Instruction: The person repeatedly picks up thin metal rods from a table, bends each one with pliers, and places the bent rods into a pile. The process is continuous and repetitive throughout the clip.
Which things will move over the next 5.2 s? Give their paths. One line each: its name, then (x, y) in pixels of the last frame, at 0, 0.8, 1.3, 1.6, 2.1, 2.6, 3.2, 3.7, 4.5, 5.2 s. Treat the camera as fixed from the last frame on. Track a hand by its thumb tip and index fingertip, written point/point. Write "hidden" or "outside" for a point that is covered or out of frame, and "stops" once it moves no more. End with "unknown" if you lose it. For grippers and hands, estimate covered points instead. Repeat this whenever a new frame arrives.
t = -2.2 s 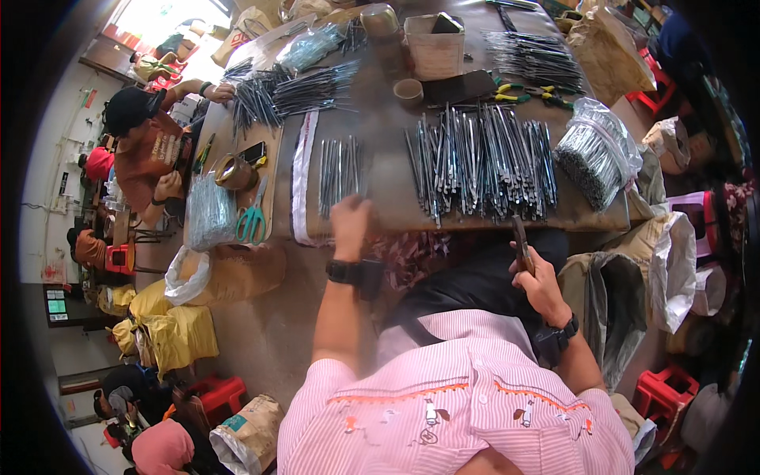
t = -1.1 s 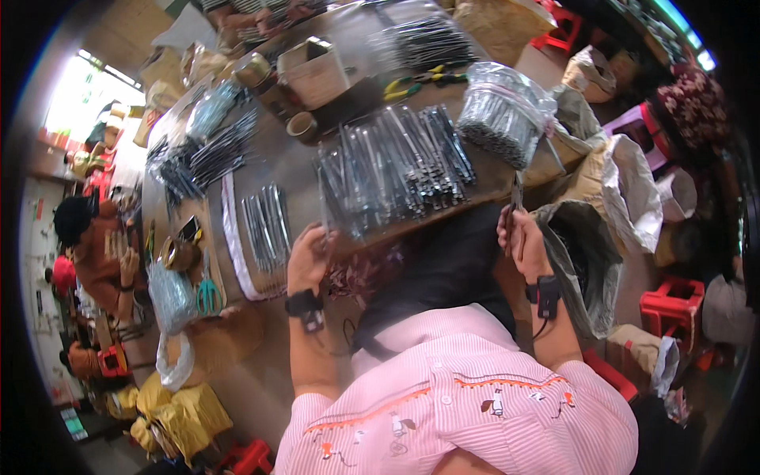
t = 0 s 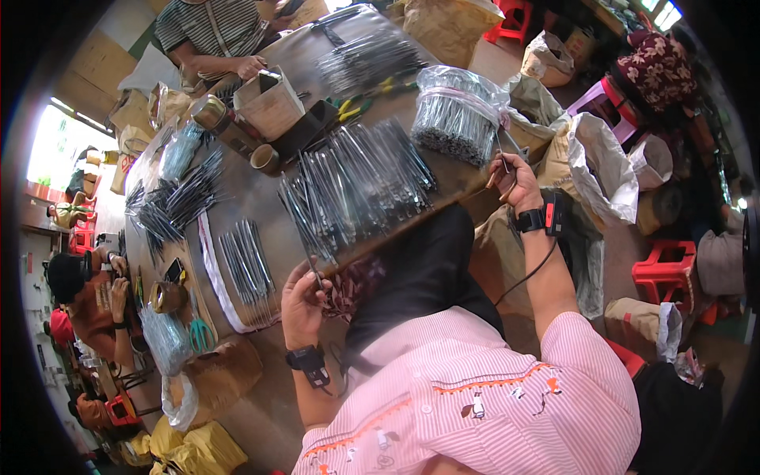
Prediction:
brown-handled pliers: (507, 173) (493, 208) (450, 229) (446, 233) (425, 234) (450, 225) (441, 229) (457, 239) (441, 248) (402, 244)
flat metal rod: (308, 252) (363, 238) (379, 236) (375, 243) (364, 244) (391, 238) (393, 254) (452, 264) (455, 258) (370, 231)
thin metal rod: (500, 148) (479, 183) (436, 224) (434, 224) (413, 225) (425, 246) (423, 236) (422, 227) (425, 223) (365, 238)
left hand: (310, 275)/(310, 259) (372, 276)/(370, 264) (396, 266)/(393, 257) (400, 267)/(393, 260) (389, 264)/(384, 255) (415, 284)/(417, 264) (411, 258)/(408, 257) (406, 255)/(409, 244) (406, 256)/(410, 243) (357, 274)/(343, 258)
right hand: (505, 153)/(502, 153) (476, 199)/(475, 200) (426, 236)/(429, 228) (419, 240)/(422, 234) (401, 240)/(402, 231) (428, 232)/(425, 222) (423, 236)/(422, 233) (459, 269)/(439, 253) (457, 262)/(449, 252) (413, 258)/(409, 251)

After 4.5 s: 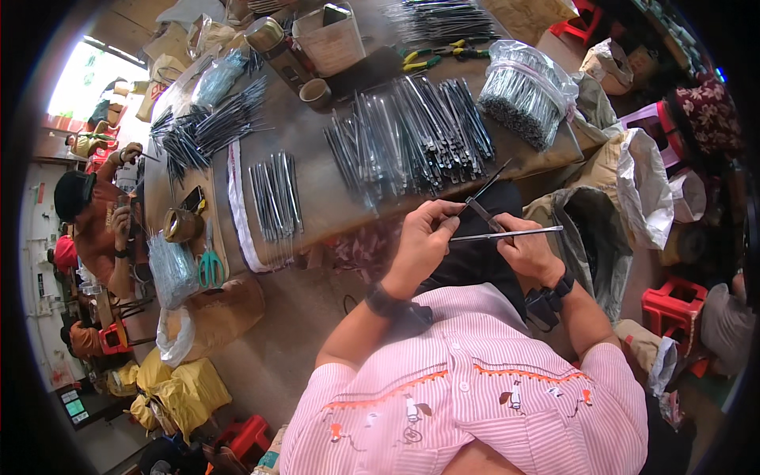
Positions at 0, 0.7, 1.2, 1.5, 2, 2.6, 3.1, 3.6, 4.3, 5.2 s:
brown-handled pliers: (489, 221) (451, 208) (431, 205) (458, 193) (491, 197) (559, 184) (570, 156) (574, 162) (562, 168) (515, 197)
flat metal rod: (506, 234) (426, 186) (349, 187) (262, 202) hidden hidden hidden hidden hidden hidden
thin metal rod: (481, 191) (416, 193) (345, 186) (262, 207) hidden hidden hidden hidden hidden hidden
flat metal rod: hidden hidden hidden hidden hidden (350, 177) (373, 182) (343, 192) (406, 188) (431, 196)
thin metal rod: hidden hidden hidden hidden hidden hidden hidden (557, 140) (551, 168) (503, 193)
left hand: (456, 220)/(463, 208) (403, 229)/(391, 209) (339, 223)/(334, 210) (279, 222)/(271, 220) (381, 209)/(360, 201) (350, 204)/(354, 200) (380, 215)/(377, 204) (355, 229)/(353, 217) (405, 230)/(408, 214) (448, 231)/(444, 220)
right hand: (503, 239)/(496, 226) (460, 225)/(457, 216) (444, 227)/(433, 212) (465, 220)/(451, 206) (498, 225)/(480, 213) (565, 190)/(551, 180) (551, 145)/(554, 145) (558, 155)/(559, 153) (548, 161)/(549, 164) (487, 202)/(490, 196)

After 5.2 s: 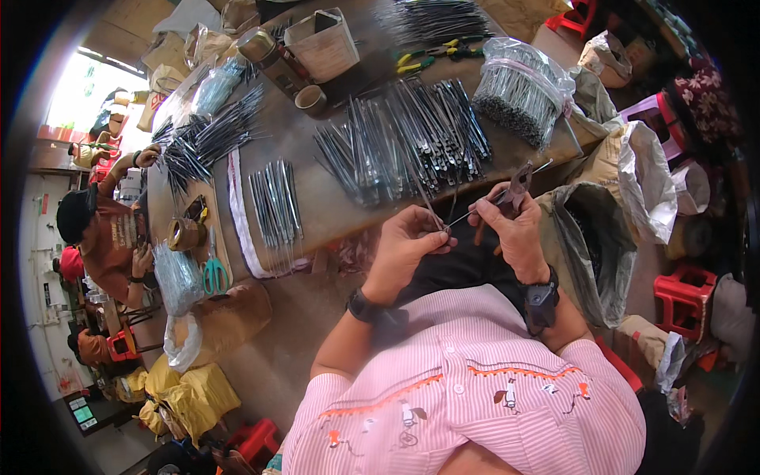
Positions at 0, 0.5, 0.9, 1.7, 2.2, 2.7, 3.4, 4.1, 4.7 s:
brown-handled pliers: (511, 197) (481, 203) (494, 190) (491, 199) (503, 220) (486, 228) (476, 220) (475, 204) (505, 205)
flat metal rod: (426, 199) (418, 202) (436, 203) (440, 242) (496, 266) (499, 264) (459, 195) (263, 205) hidden
thin metal rod: (499, 194) (476, 195) (464, 210) (471, 207) (473, 205) (476, 201) (451, 198) (262, 210) hidden
left hand: (444, 234)/(440, 223) (438, 233)/(434, 224) (448, 253)/(448, 238) (452, 233)/(449, 230) (452, 234)/(456, 220) (451, 232)/(458, 216) (431, 249)/(415, 212) (277, 231)/(272, 229) (348, 208)/(341, 195)
right hand: (482, 203)/(486, 197) (455, 208)/(459, 198) (474, 197)/(471, 186) (472, 207)/(469, 206) (503, 259)/(482, 230) (501, 249)/(487, 216) (487, 237)/(481, 224) (480, 233)/(463, 206) (508, 232)/(489, 213)

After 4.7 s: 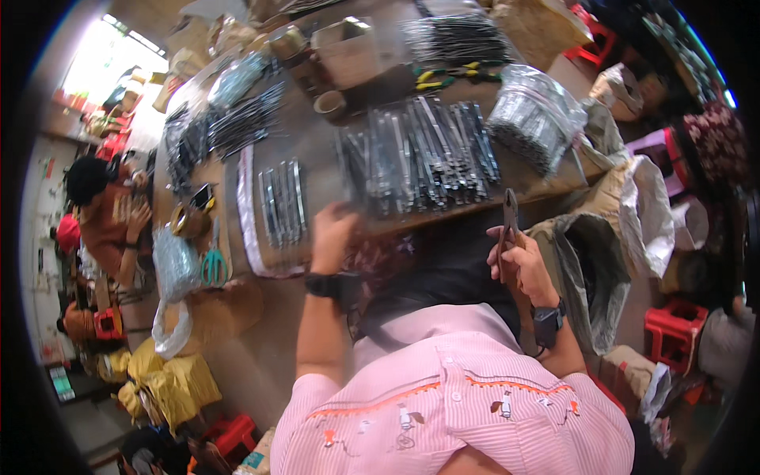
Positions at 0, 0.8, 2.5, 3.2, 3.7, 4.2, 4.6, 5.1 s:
brown-handled pliers: (508, 228) (562, 185) (520, 215) (509, 223) (507, 222) (515, 234) (507, 245) (495, 244)
flat metal rod: (346, 178) (374, 191) (441, 211) (448, 221) (466, 227) (487, 250) (505, 281) (508, 278)
thin metal rod: hidden hidden (509, 211) (477, 237) (478, 237) (480, 223) (492, 219) (493, 215)
left hand: (355, 216)/(350, 202) (366, 224)/(365, 206) (459, 245)/(454, 236) (461, 268)/(464, 254) (469, 258)/(472, 249) (466, 247)/(467, 238) (461, 245)/(470, 232) (460, 243)/(469, 230)
right hand: (509, 254)/(492, 234) (542, 178)/(547, 179) (491, 218)/(495, 217) (487, 227)/(486, 216) (485, 225)/(485, 220) (519, 215)/(498, 221) (500, 279)/(487, 244) (507, 269)/(495, 230)

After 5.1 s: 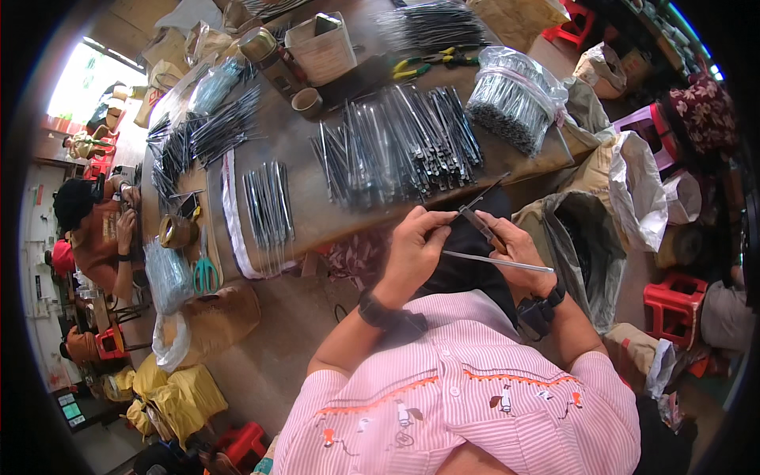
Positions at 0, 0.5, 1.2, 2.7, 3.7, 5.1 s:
brown-handled pliers: (482, 228) (483, 220) (479, 204) (557, 151) (555, 165) (501, 195)
flat metal rod: (498, 261) (486, 211) (256, 203) hidden hidden hidden
thin metal rod: (477, 198) (464, 196) (255, 209) hidden hidden hidden
flat metal rod: hidden hidden hidden (335, 192) (361, 202) (436, 208)
thin metal rod: hidden hidden hidden hidden (542, 147) (464, 213)
left hand: (446, 229)/(453, 215) (438, 231)/(435, 213) (267, 231)/(262, 230) (332, 220)/(335, 208) (359, 228)/(364, 216) (450, 250)/(449, 235)
right hand: (497, 253)/(481, 213) (491, 243)/(480, 222) (480, 237)/(465, 202) (535, 147)/(537, 152) (544, 150)/(542, 150) (479, 197)/(476, 185)

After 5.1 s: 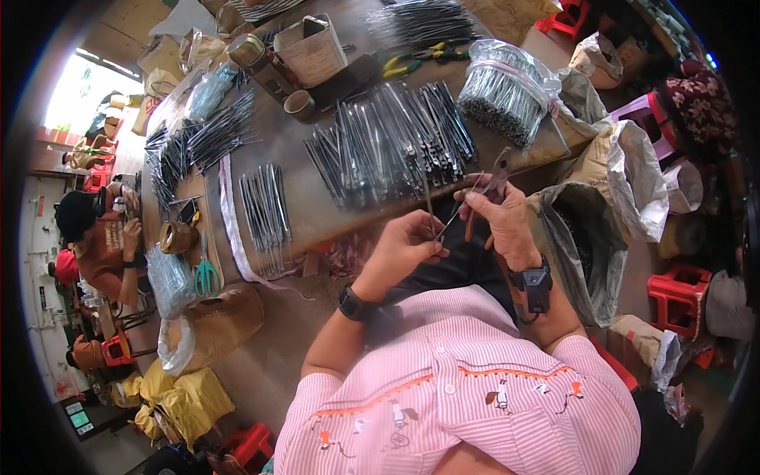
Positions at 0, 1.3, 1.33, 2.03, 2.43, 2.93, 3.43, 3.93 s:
brown-handled pliers: (494, 189) (495, 219) (496, 216) (477, 227) (476, 223) (466, 210) (464, 213) (500, 210)
flat metal rod: (429, 204) (484, 254) (487, 259) (493, 260) (455, 216) (264, 197) hidden hidden
thin metal rod: (457, 209) (465, 200) (466, 202) (470, 195) (460, 197) (263, 202) hidden hidden
left hand: (444, 246)/(443, 231) (443, 232)/(450, 221) (444, 231)/(451, 219) (443, 229)/(447, 217) (434, 230)/(430, 210) (280, 217)/(276, 216) (311, 203)/(300, 202) (317, 199)/(312, 196)
right hand: (472, 192)/(469, 180) (504, 228)/(486, 219) (501, 238)/(481, 222) (489, 251)/(475, 220) (484, 246)/(474, 226) (473, 243)/(455, 213) (470, 245)/(449, 218) (502, 233)/(488, 216)

